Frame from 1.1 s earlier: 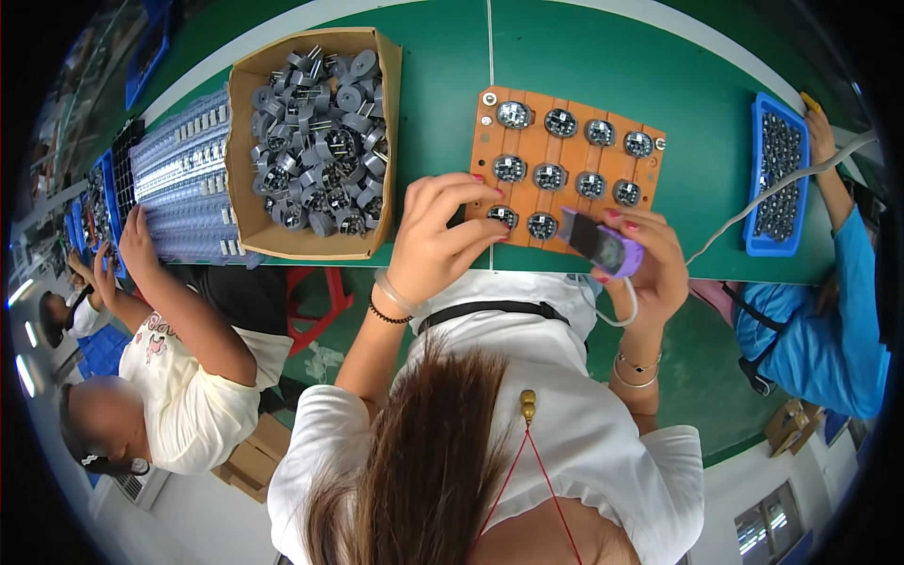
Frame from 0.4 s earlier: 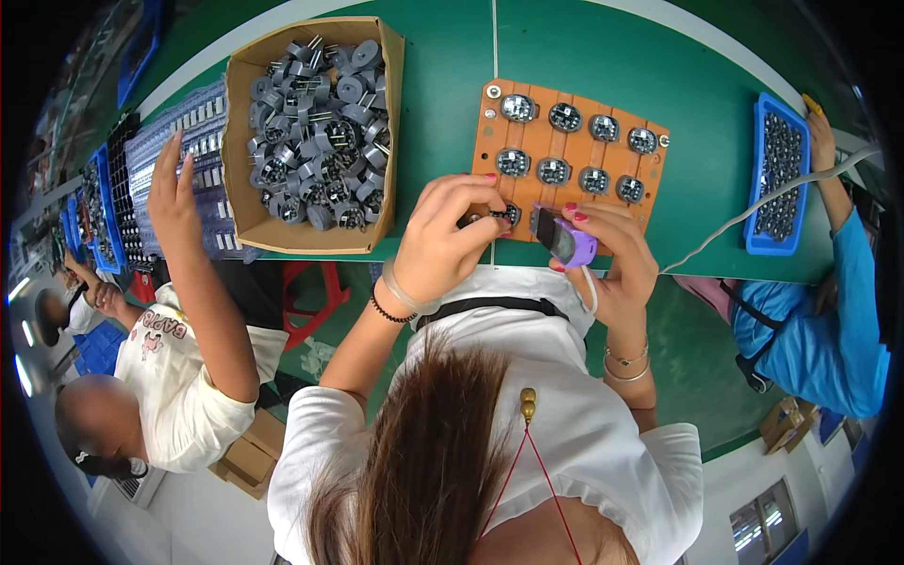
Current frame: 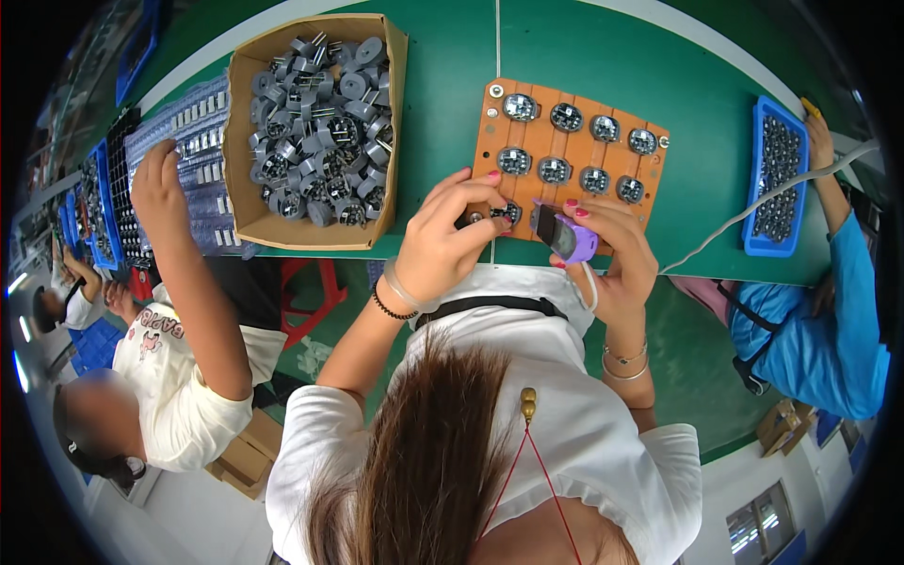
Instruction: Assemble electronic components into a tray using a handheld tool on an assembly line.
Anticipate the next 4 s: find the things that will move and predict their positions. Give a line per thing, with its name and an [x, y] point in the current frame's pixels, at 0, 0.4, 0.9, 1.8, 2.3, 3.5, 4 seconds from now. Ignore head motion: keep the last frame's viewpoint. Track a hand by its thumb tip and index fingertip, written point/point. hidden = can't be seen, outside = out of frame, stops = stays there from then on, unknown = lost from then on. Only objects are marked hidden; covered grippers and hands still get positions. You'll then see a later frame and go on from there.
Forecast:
purple handheld tester with cable: [566, 234] [592, 212] [581, 210] [620, 218] [612, 229] [649, 231] [653, 231]
orange component tray: [572, 167] [576, 149] stops
round plug circuit module: [507, 213] [507, 187] [531, 180] [518, 186] stops
round plug circuit module: [545, 218] [545, 218] [550, 211] [558, 197] [570, 200] hidden hidden
left hand: [488, 229]/[493, 227] [494, 201]/[501, 199] [525, 206]/[529, 197] [544, 214]/[546, 211] [558, 220]/[567, 209] [576, 220]/[581, 217] [571, 222]/[576, 223]
right hand: [552, 255]/[576, 213] [569, 235]/[604, 190] [562, 231]/[593, 185] [606, 239]/[647, 197] [592, 245]/[625, 206] [630, 251]/[670, 214] [638, 249]/[672, 213]

